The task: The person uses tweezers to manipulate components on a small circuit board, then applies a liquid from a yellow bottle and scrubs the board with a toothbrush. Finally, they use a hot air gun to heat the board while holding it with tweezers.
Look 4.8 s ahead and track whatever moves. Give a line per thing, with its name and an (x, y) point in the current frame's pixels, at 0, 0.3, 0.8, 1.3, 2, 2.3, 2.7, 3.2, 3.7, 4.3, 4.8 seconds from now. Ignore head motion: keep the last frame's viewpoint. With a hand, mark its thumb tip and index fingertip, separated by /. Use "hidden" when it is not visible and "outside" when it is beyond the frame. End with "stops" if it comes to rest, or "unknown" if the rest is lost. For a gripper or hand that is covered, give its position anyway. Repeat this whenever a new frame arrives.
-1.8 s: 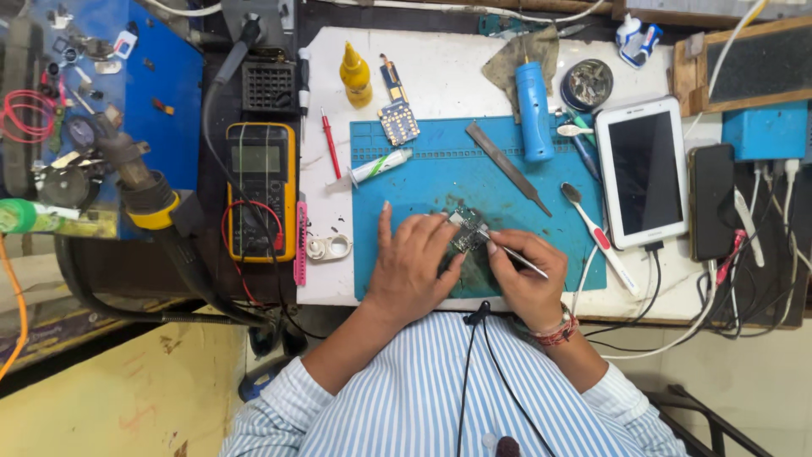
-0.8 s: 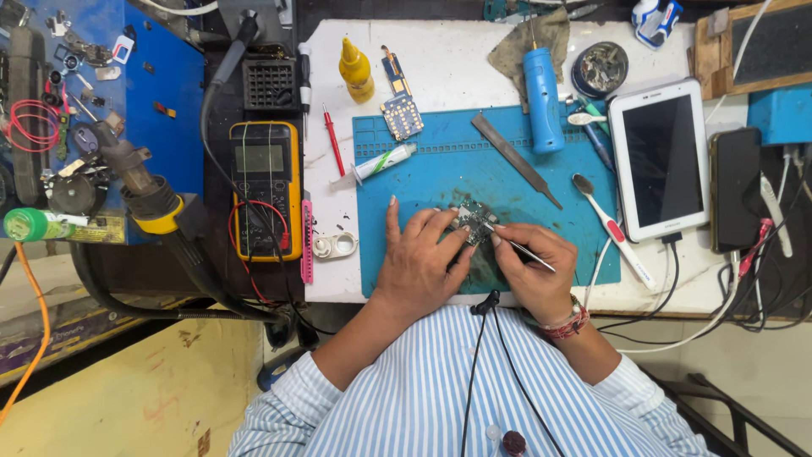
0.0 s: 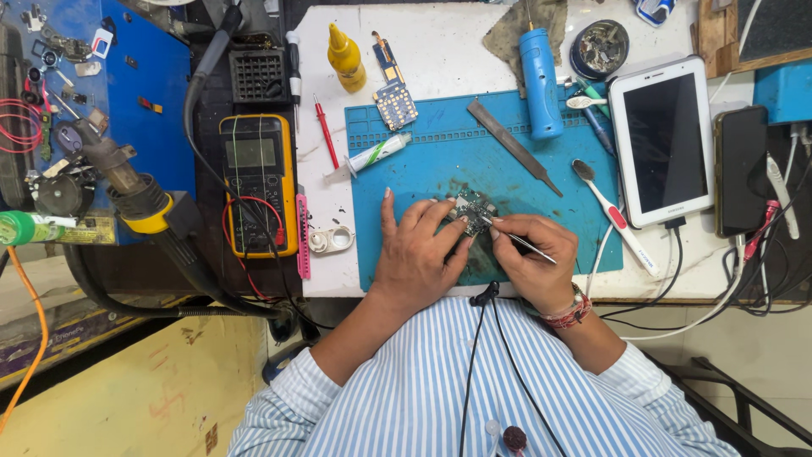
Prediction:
metal tweezers: (523, 242) (520, 248) (530, 241) (528, 238) (506, 258) (505, 253) (501, 254) (500, 254) (500, 256) (512, 254) (509, 241)
left hand: (468, 243)/(463, 221) (468, 243)/(463, 221) (469, 245)/(462, 218) (472, 247)/(461, 199) (469, 244)/(462, 207) (470, 243)/(461, 206) (470, 244)/(461, 207) (471, 244)/(460, 207) (470, 242)/(459, 206) (476, 241)/(458, 201) (474, 243)/(457, 185)
right hand: (498, 231)/(497, 220) (496, 237)/(494, 226) (505, 232)/(509, 219) (508, 230)/(513, 211) (487, 251)/(492, 233) (486, 248)/(492, 230) (485, 246)/(489, 230) (485, 248)/(488, 229) (484, 247)/(489, 231) (494, 243)/(500, 228) (492, 238)/(500, 219)

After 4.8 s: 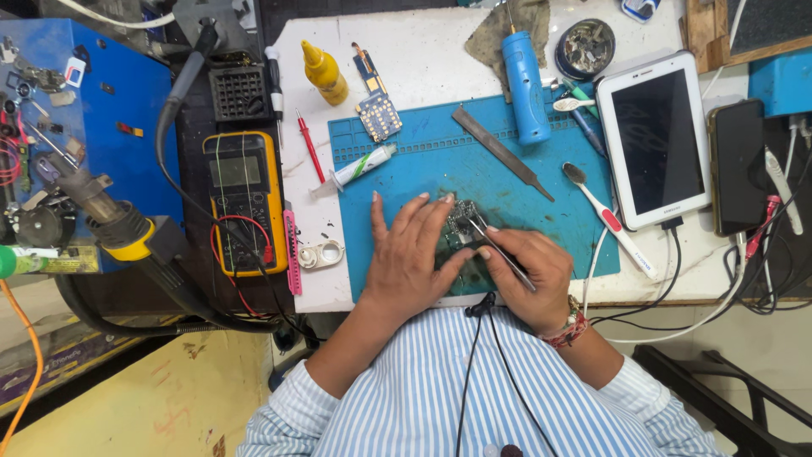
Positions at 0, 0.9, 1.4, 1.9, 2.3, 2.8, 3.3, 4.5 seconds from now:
metal tweezers: (502, 254) (499, 265) (497, 265) (495, 268) (497, 271) (535, 227) (500, 265) (494, 272)
right hand: (484, 251)/(492, 231) (480, 256)/(483, 241) (480, 259)/(481, 245) (477, 260)/(480, 245) (479, 261)/(482, 247) (517, 233)/(521, 214) (481, 257)/(488, 240) (474, 260)/(478, 248)

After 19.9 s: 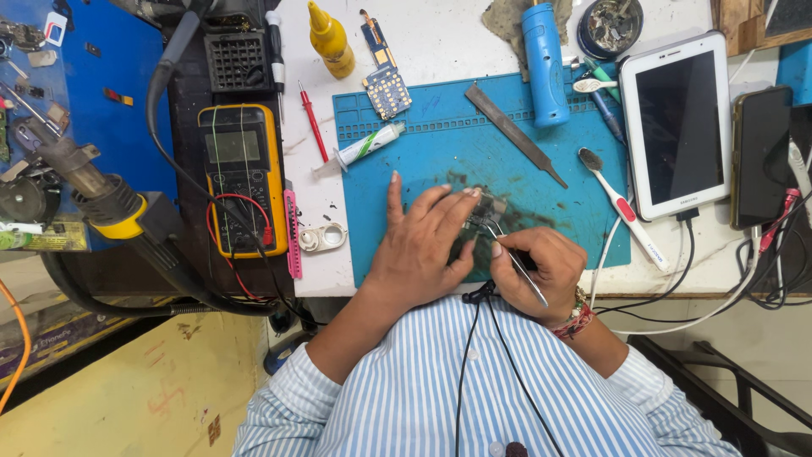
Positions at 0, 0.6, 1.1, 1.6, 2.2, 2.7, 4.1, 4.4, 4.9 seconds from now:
metal tweezers: (518, 264) (506, 257) (504, 260) (501, 256) (505, 254) (505, 253) (502, 245) stops
right hand: (497, 244)/(504, 242) (485, 241)/(491, 233) (482, 245)/(488, 236) (483, 245)/(488, 234) (484, 240)/(491, 227) (485, 239)/(491, 225) (482, 235)/(487, 219) (481, 234)/(487, 220) (479, 234)/(483, 214)

